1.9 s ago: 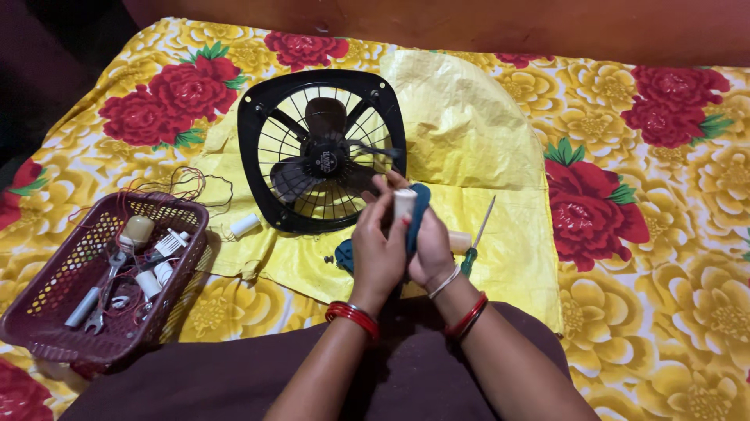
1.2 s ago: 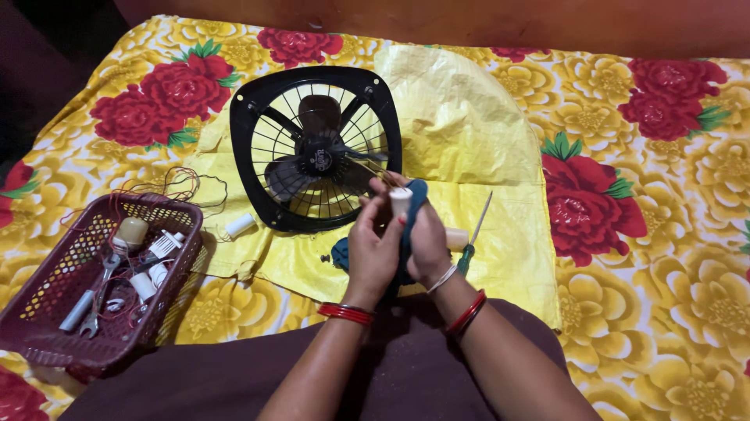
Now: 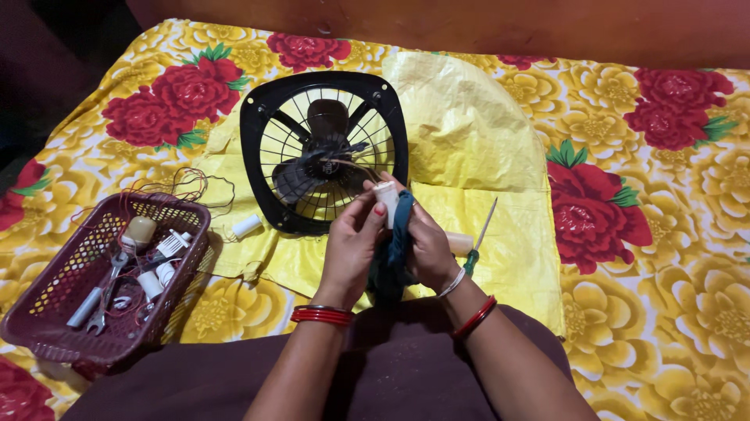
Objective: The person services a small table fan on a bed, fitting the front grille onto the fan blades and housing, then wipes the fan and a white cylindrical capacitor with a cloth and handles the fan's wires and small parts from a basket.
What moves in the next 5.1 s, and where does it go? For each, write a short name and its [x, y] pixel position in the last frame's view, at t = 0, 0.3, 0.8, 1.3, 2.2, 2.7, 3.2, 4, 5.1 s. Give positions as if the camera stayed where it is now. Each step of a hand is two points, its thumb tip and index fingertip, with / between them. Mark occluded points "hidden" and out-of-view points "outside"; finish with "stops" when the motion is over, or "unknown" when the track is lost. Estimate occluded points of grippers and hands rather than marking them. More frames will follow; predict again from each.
white cylindrical capacitor with wires: [386, 202] [413, 207] [405, 200] [399, 199] [370, 208] [357, 185] [357, 183] [369, 203] [357, 192]
dark teal cloth: [396, 240] [420, 231] [413, 228] [407, 222] [410, 219] [385, 250] [376, 244] [380, 244] [373, 246]
left hand: [381, 205]/[384, 188] [412, 220]/[398, 197] [404, 211]/[397, 191] [397, 211]/[392, 193] [359, 209]/[366, 196] [352, 189]/[358, 174] [358, 193]/[361, 178] [375, 209]/[367, 192] [360, 204]/[351, 186]
right hand: [401, 205]/[384, 177] [418, 193]/[390, 189] [414, 203]/[397, 186] [415, 195]/[395, 190] [456, 179]/[447, 170] [395, 214]/[385, 190] [394, 232]/[374, 205] [398, 226]/[380, 194] [395, 235]/[375, 207]

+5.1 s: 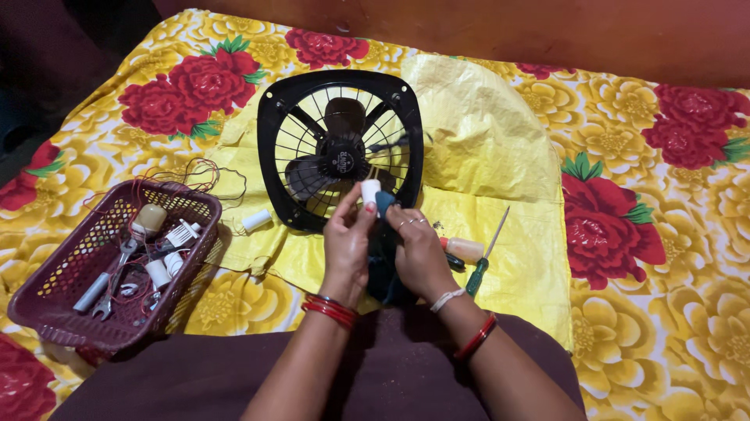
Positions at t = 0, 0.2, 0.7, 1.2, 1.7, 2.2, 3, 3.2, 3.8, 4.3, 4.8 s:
white cylindrical capacitor with wires: [370, 193] [379, 197] [376, 192] [369, 180] [370, 184] [379, 194] [386, 195] [370, 179] [376, 195] [412, 211] [417, 237]
dark teal cloth: [383, 248] [390, 250] [388, 249] [381, 241] [384, 235] [403, 234] [395, 248] [384, 246] [390, 247] [414, 235] [423, 214]
left hand: [373, 205]/[364, 186] [381, 206]/[369, 185] [384, 206]/[369, 179] [370, 192]/[359, 172] [372, 194]/[364, 173] [375, 198]/[381, 185] [389, 203]/[385, 187] [375, 189]/[372, 173] [381, 191]/[382, 180] [412, 219]/[408, 197] [420, 246]/[412, 223]
right hand: [406, 239]/[388, 209] [409, 231]/[392, 201] [411, 236]/[394, 203] [387, 231]/[386, 206] [385, 226]/[385, 198] [434, 197]/[410, 180] [404, 211]/[398, 193] [394, 218]/[386, 194] [399, 217]/[392, 198] [429, 203]/[433, 180] [430, 201]/[443, 187]

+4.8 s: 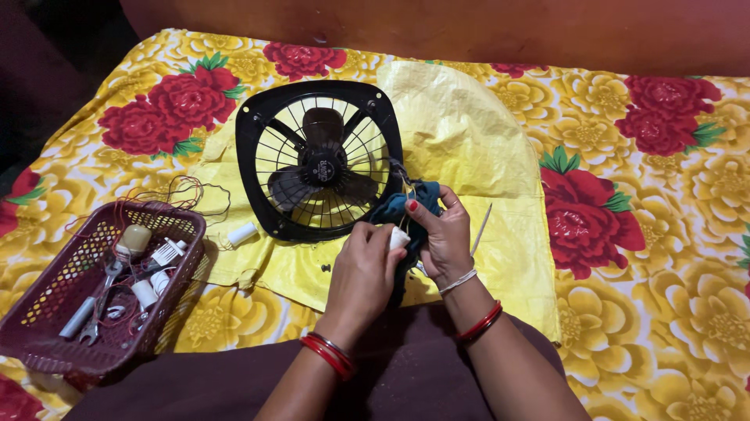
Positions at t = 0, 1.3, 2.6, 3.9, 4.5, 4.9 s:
white cylindrical capacitor with wires: [398, 240] [366, 232] [384, 234] hidden hidden hidden
dark teal cloth: [404, 216] [388, 248] [395, 263] [367, 274] stops
left hand: [402, 248]/[393, 226] [373, 232]/[360, 224] [384, 242]/[376, 227] [349, 193]/[358, 199] [303, 192]/[294, 191] [361, 209]/[355, 206]
right hand: [410, 203]/[422, 189] [412, 208]/[399, 203] [390, 212]/[388, 206] [376, 227]/[373, 239] [382, 216]/[378, 225] [370, 230]/[370, 229]

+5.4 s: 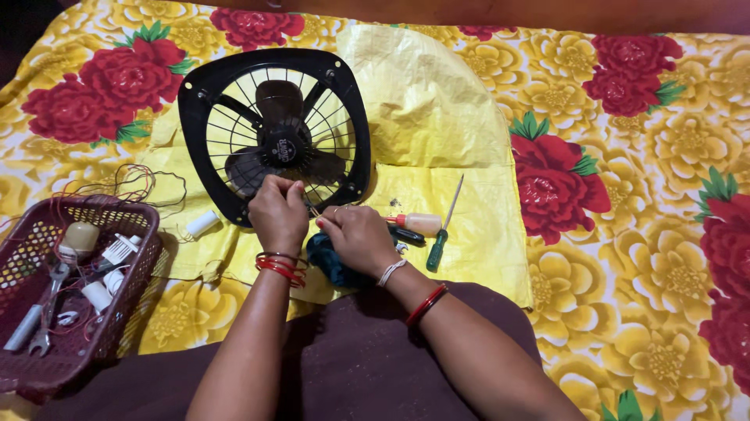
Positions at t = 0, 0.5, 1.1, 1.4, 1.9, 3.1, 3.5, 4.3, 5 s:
white cylindrical capacitor with wires: hidden hidden hidden hidden [368, 264] hidden hidden [353, 240] [319, 249]
left hand: [299, 181]/[290, 189] [262, 198]/[244, 207] [318, 205]/[317, 202] [297, 221]/[306, 214] [284, 219]/[283, 206] [304, 204]/[302, 205] [212, 201]/[209, 208] [333, 189]/[338, 186] [319, 189]/[322, 188]
right hand: [320, 219]/[327, 223] [337, 203]/[334, 211] [338, 210]/[335, 210] [330, 224]/[331, 227] [336, 212]/[331, 223] [329, 221]/[333, 224] [346, 212]/[342, 220] [339, 215]/[334, 205] [346, 212]/[348, 208]

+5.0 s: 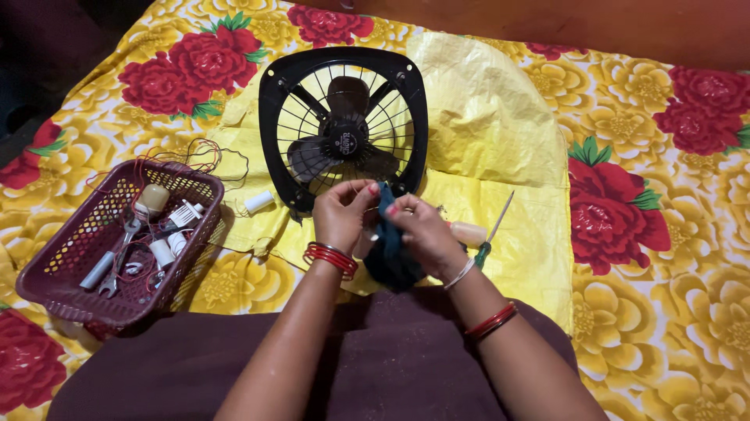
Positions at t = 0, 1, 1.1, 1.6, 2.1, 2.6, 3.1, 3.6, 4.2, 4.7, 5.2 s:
white cylindrical capacitor with wires: [364, 242] hidden hidden hidden hidden hidden hidden hidden hidden [383, 217] [398, 231]
dark teal cloth: [390, 240] [408, 217] [408, 219] [416, 210] [422, 219] [405, 228] [422, 200] [414, 222] [433, 209] [400, 219] [390, 232]
left hand: [373, 185]/[375, 184] [387, 205]/[388, 208] [390, 203]/[390, 207] [418, 221]/[415, 226] [440, 262]/[444, 265] [405, 196]/[406, 199] [437, 222]/[432, 227] [386, 190]/[385, 197] [427, 248]/[423, 250] [379, 178]/[381, 171] [327, 153]/[335, 152]
right hand: [395, 210]/[396, 207] [427, 201]/[414, 185] [416, 209]/[407, 189] [432, 194]/[430, 187] [486, 175]/[486, 170] [420, 197]/[427, 185] [450, 185]/[465, 183] [418, 196]/[417, 184] [474, 166]/[485, 162] [395, 200]/[393, 169] [396, 208]/[386, 201]

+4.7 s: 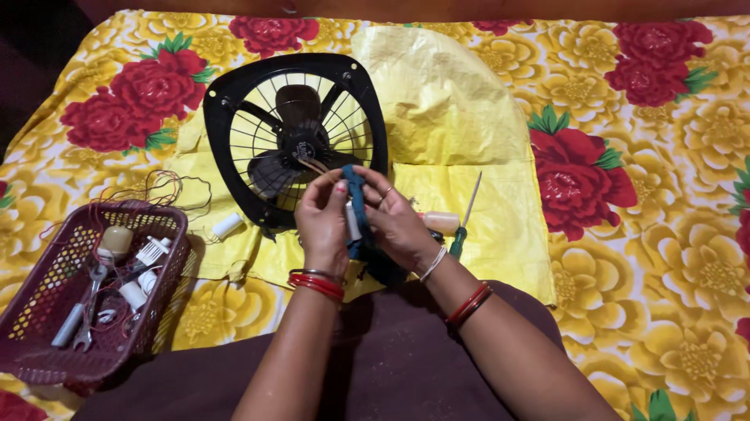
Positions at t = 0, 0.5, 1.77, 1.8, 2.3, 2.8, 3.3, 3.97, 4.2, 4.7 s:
white cylindrical capacitor with wires: [353, 221] [371, 232] [368, 198] [368, 197] [369, 184] [355, 186] [348, 183] [353, 180] [379, 193] [374, 183]
dark teal cloth: [361, 225] [361, 236] [384, 233] [385, 233] [382, 214] [375, 229] [374, 229] [377, 224] [390, 227] [390, 230]
left hand: [343, 183]/[344, 175] [285, 166]/[292, 164] [377, 203]/[362, 208] [380, 204]/[360, 211] [374, 193]/[367, 195] [360, 191]/[349, 189] [351, 192]/[345, 184] [361, 186]/[353, 188] [383, 204]/[376, 193] [377, 192]/[367, 181]
right hand: [361, 203]/[354, 171] [365, 209]/[355, 204] [381, 191]/[371, 189] [382, 190]/[373, 188] [387, 189]/[368, 181] [373, 197]/[355, 198] [372, 194]/[362, 187] [376, 194]/[361, 184] [393, 179]/[375, 169] [390, 178]/[386, 181]

